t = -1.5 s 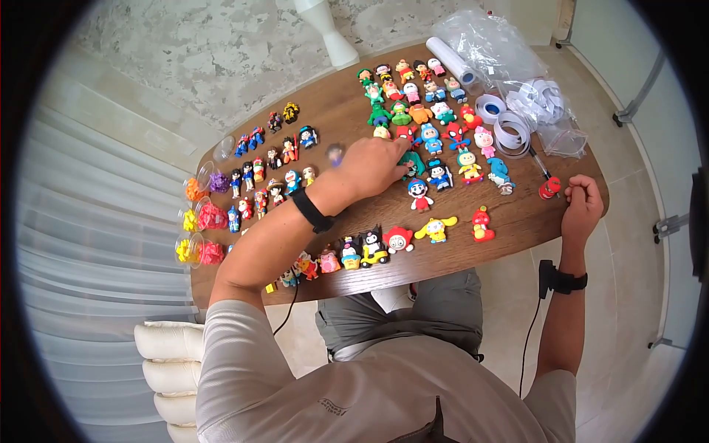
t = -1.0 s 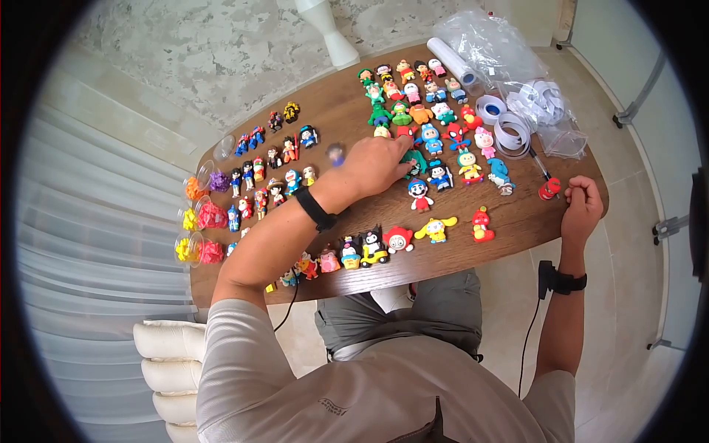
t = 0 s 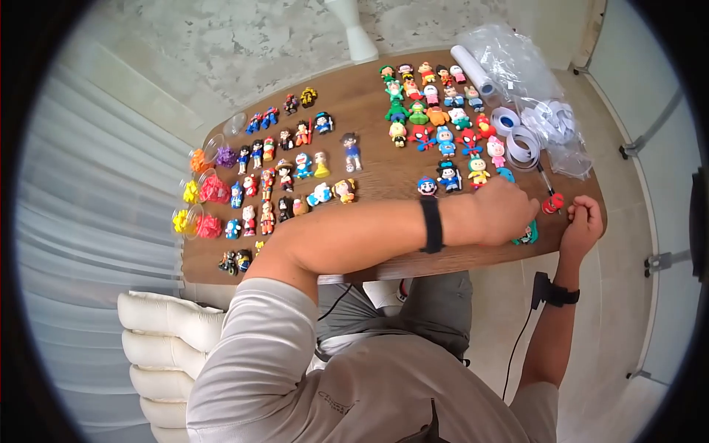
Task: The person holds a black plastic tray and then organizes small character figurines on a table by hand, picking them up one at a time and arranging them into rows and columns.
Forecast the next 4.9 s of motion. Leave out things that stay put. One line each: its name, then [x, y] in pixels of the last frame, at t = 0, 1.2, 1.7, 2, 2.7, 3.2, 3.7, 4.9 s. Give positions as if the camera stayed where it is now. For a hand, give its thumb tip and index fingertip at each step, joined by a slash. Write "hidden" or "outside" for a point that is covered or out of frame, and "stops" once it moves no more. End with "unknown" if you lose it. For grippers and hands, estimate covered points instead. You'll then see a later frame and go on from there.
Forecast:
schoolgirl figurine in blue uniform: [352, 152] [420, 153] [426, 164] [426, 165] [487, 154] [533, 194] stops
princess figurine in yellow dress: [321, 165] [321, 165] [321, 165] [321, 165] [321, 165] [321, 165] [321, 165] [429, 166]
left hand: [519, 229]/[516, 212] [411, 137]/[414, 126] [417, 151]/[418, 141] [419, 152]/[421, 141] [479, 139]/[480, 124] [531, 178]/[534, 166] [334, 146]/[340, 125] [424, 167]/[427, 139]

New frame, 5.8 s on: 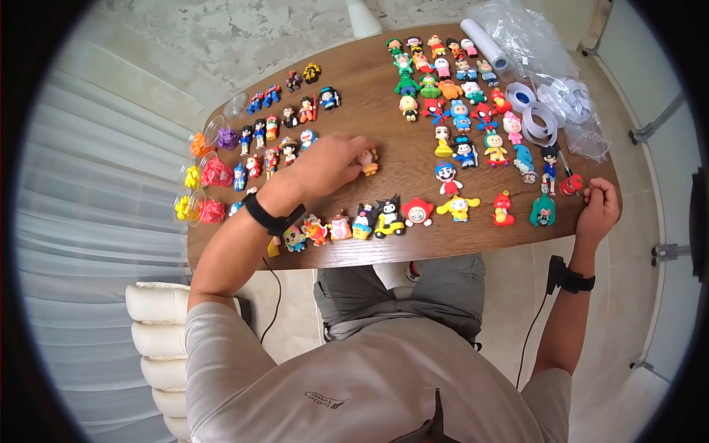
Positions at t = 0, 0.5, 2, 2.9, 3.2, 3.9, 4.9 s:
blonde pigtailed figurine: [368, 162] [412, 136] stops
slim red and yellow figurine: [502, 209] [502, 209] [502, 209] [502, 209] [502, 209] [509, 207] [505, 189]
left hand: [359, 171]/[372, 147] [404, 140]/[418, 122] [406, 175]/[405, 156] [454, 151]/[466, 131] [458, 157]/[474, 137] [496, 219]/[511, 197] [445, 174]/[446, 158]

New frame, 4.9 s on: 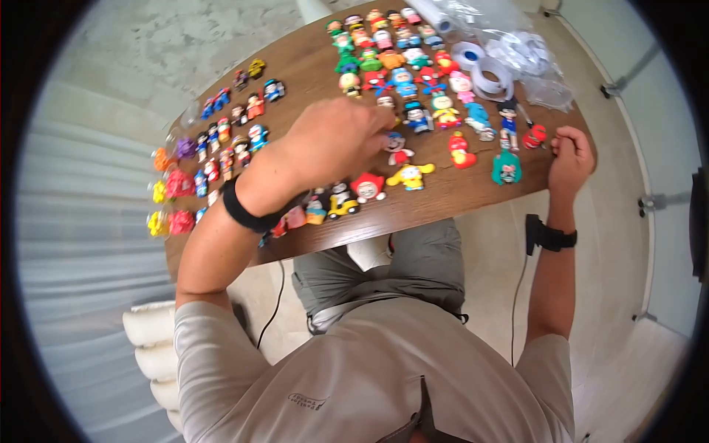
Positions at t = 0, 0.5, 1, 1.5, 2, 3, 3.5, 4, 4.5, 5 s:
round red-hooded figurine: [369, 187] [369, 187] [367, 187] [370, 184] [373, 152] [434, 149] stops
black and white figurine on yellow scooter: [341, 200] [341, 200] [341, 200] [341, 200] [341, 200] [341, 200] [355, 200] [370, 189] [370, 178] [370, 178]
left hand: [383, 142]/[384, 126] [349, 200]/[352, 168] [359, 205]/[362, 167] [366, 198]/[368, 166] [371, 168]/[370, 138] [329, 142]/[324, 123] [347, 218]/[351, 178] [362, 203]/[366, 167] [343, 156]/[335, 134] [353, 146]/[349, 127]

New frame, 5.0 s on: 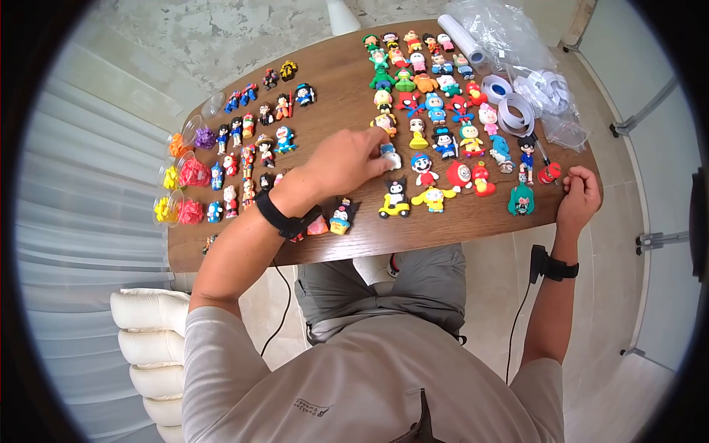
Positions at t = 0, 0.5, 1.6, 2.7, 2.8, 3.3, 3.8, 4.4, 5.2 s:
cupcake character figurine: [340, 218] [340, 218] hidden [341, 224] [340, 224] [329, 80] [353, 48] stops
blue-robed figurine with black hat: [305, 94] [305, 94] [305, 94] [305, 94] [305, 94] hidden hidden [308, 93] [362, 64]
left hand: [385, 162]/[381, 144] [376, 134]/[374, 112] [383, 202]/[379, 173] [332, 238]/[345, 201] [332, 237]/[344, 204] [325, 93]/[325, 67] [354, 56]/[346, 41] [302, 103]/[305, 84] [359, 73]/[359, 51]

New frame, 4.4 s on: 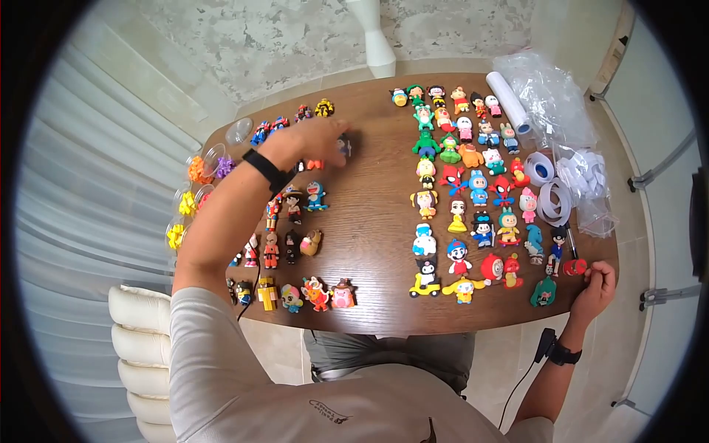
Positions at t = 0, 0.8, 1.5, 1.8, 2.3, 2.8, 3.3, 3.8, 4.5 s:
blue-robed figurine with black hat: [345, 145] [405, 121] stops
orange Goku figurine with staff: [315, 165] [315, 160] [316, 157] [336, 155] [400, 149] stops
brown-haired figurine in dark robe: [296, 159] [296, 159] [296, 159] [296, 159] [296, 159] [324, 166] [358, 175] [398, 186] [398, 183]
left hand: [338, 159]/[343, 135] [403, 132]/[405, 106] [307, 167]/[315, 136] [329, 163]/[330, 140] [392, 161]/[395, 133] [346, 144]/[350, 122] [311, 169]/[309, 142] [394, 199]/[395, 164] [308, 206]/[315, 178]

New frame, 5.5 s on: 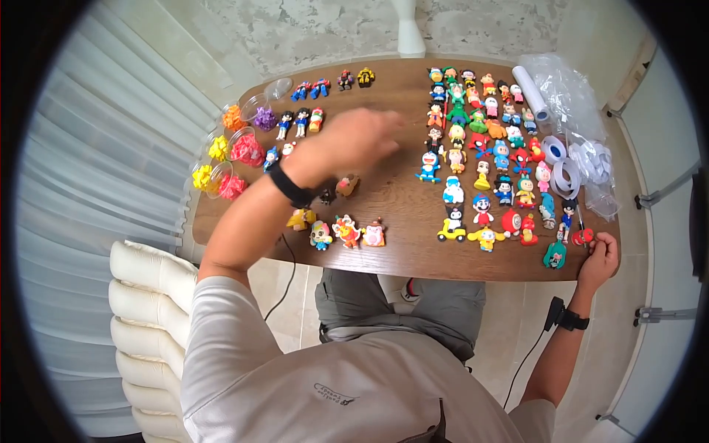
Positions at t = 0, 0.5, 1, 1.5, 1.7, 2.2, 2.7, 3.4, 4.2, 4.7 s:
brown capybara figurine: [348, 185] [353, 180] [343, 159] stops
red and orange lion-dance figurine: [346, 230] [346, 230] [346, 230] [344, 222] [387, 206] [424, 205] [425, 197] stops
pink figurine with brown hat: [373, 234] [373, 234] [373, 234] [373, 234] [373, 234] [373, 234] [373, 234] [420, 234] stops
left hand: [393, 147]/[398, 122] [347, 184]/[351, 170] [342, 171]/[339, 153] [343, 230]/[346, 198] [381, 218]/[392, 185] [414, 220]/[424, 194] [386, 226]/[392, 198] [418, 243]/[426, 220] [401, 254]/[403, 228] [331, 99]/[332, 92]

